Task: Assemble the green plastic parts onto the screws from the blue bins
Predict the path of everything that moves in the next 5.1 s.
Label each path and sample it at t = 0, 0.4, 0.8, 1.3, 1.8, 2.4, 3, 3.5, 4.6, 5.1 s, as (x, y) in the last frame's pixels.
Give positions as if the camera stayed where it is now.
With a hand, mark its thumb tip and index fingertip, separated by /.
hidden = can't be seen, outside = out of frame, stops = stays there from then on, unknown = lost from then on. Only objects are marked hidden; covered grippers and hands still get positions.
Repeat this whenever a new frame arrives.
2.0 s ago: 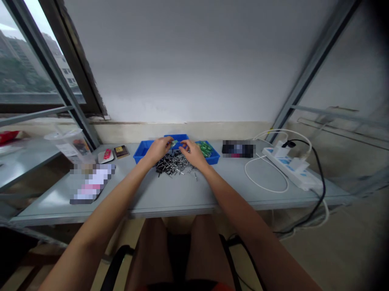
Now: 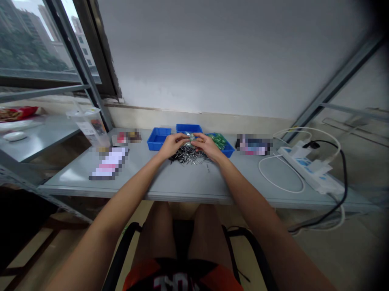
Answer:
left hand: (188, 140)/(189, 139) (188, 139)/(188, 141) (188, 138)/(188, 134) (188, 139)/(185, 141) (190, 139)/(190, 138) (187, 138)/(187, 137) (189, 137)/(190, 135) (187, 138)/(187, 138) (167, 141)/(168, 137) (173, 132)/(175, 128)
right hand: (191, 142)/(190, 135) (192, 140)/(192, 137) (192, 139)/(193, 136) (193, 137)/(193, 135) (192, 138)/(189, 139) (192, 138)/(192, 135) (191, 140)/(190, 137) (193, 137)/(191, 136) (217, 137)/(220, 140) (207, 147)/(211, 144)

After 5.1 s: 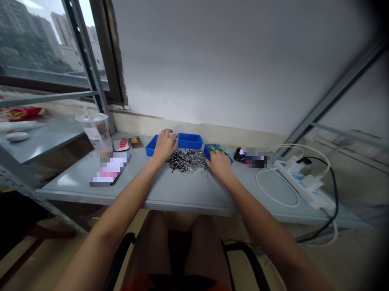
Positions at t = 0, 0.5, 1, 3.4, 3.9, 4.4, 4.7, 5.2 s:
small clear and green plastic bag: hidden hidden (219, 172) (206, 156) (211, 157) (205, 145) (201, 139) hidden
small blue plastic bin: (154, 145) (159, 145) (159, 145) (161, 146) (161, 147) (168, 149) (170, 150) (172, 151)
small blue plastic bin: (190, 141) (193, 140) (203, 141) (195, 143) stops
larger blue plastic bin: (218, 154) (225, 160) (236, 154) (240, 182) stops
bunch of green plastic pieces: (217, 150) (225, 155) (234, 150) (195, 139) stops
left hand: (177, 141)/(178, 137) (188, 144)/(190, 142) (198, 142)/(199, 142) (161, 140)/(160, 138) (157, 145)/(157, 144) (164, 148)/(164, 149) (168, 149)/(167, 150) (167, 150)/(167, 148)
right hand: (209, 157)/(212, 155) (225, 168)/(223, 165) (241, 164)/(237, 162) (207, 158)/(215, 160) (214, 150)/(218, 152) unknown

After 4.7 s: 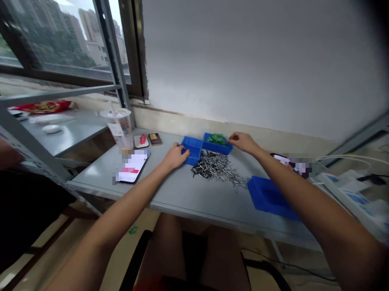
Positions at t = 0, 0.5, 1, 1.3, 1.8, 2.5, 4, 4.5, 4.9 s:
larger blue plastic bin: (275, 198) (279, 199) (286, 191) (262, 173) (252, 169) stops
left hand: (190, 150)/(187, 151) (189, 150)/(188, 148) (195, 179)/(192, 170) (207, 178)/(203, 175) (215, 180)/(209, 175) (215, 179)/(212, 179) (210, 186)/(209, 182) (209, 186)/(209, 180) (199, 179)/(197, 176)
right hand: (229, 141)/(230, 141) (285, 212)/(278, 197) (276, 195)/(277, 186) (247, 171)/(247, 166) (251, 187)/(247, 185) (228, 187)/(224, 182) (215, 193)/(216, 177) (213, 189)/(214, 176) (217, 188)/(219, 179)

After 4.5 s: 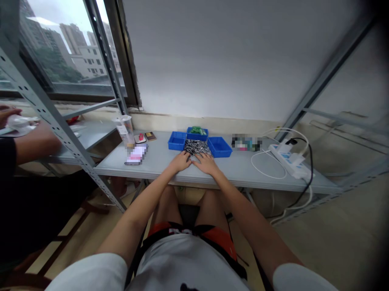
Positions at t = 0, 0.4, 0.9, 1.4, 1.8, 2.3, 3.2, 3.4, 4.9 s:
left hand: (190, 160)/(190, 157) (183, 157)/(182, 156) (191, 159)/(189, 157) (188, 158)/(188, 157) (189, 158)/(189, 156) (194, 160)/(193, 158) (188, 160)/(189, 162) (188, 160)/(189, 163) (153, 151)/(156, 150)
right hand: (192, 161)/(194, 154) (195, 160)/(197, 156) (193, 160)/(194, 154) (202, 161)/(204, 159) (198, 160)/(199, 157) (194, 158)/(196, 153) (196, 159)/(197, 157) (198, 159)/(198, 157) (233, 159)/(224, 160)

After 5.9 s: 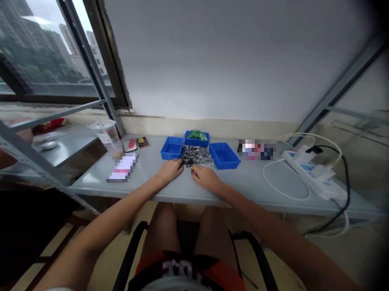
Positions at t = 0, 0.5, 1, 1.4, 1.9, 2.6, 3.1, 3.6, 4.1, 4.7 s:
left hand: (183, 167)/(182, 166) (176, 144)/(178, 144) (176, 151)/(177, 153) (176, 151)/(177, 153) (174, 150)/(177, 151) (173, 150)/(176, 151) (173, 152)/(177, 153) (174, 152)/(176, 156) (176, 149)/(176, 150) (188, 153)/(190, 153)
right hand: (194, 173)/(193, 172) (209, 157)/(207, 158) (212, 153)/(215, 150) (213, 152)/(213, 148) (210, 144)/(209, 141) (208, 141)/(201, 139) (210, 142)/(203, 139) (212, 149)/(211, 148) (204, 149)/(202, 149) (200, 154)/(199, 157)

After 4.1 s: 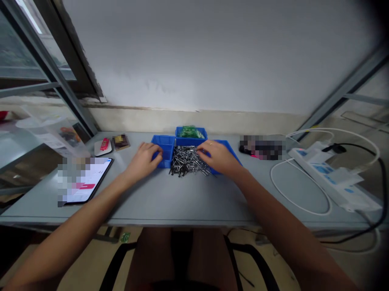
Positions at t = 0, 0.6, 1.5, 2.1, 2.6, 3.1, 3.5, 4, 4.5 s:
single metal screw: hidden hidden (184, 160) (184, 159) (185, 159) (184, 159) (184, 159) (183, 160) (181, 169)
left hand: (160, 154)/(162, 156) (176, 162)/(180, 160) (183, 163)/(184, 162) (181, 163)/(183, 160) (180, 161)/(182, 158) (180, 157)/(180, 156) (181, 161)/(184, 158) (182, 163)/(182, 160) (182, 175)/(183, 174)
right hand: (199, 153)/(196, 153) (194, 159)/(192, 163) (188, 162)/(186, 162) (188, 162)/(186, 159) (190, 160)/(189, 161) (191, 161)/(190, 161) (186, 166)/(187, 165) (192, 160)/(190, 161) (194, 172)/(195, 174)

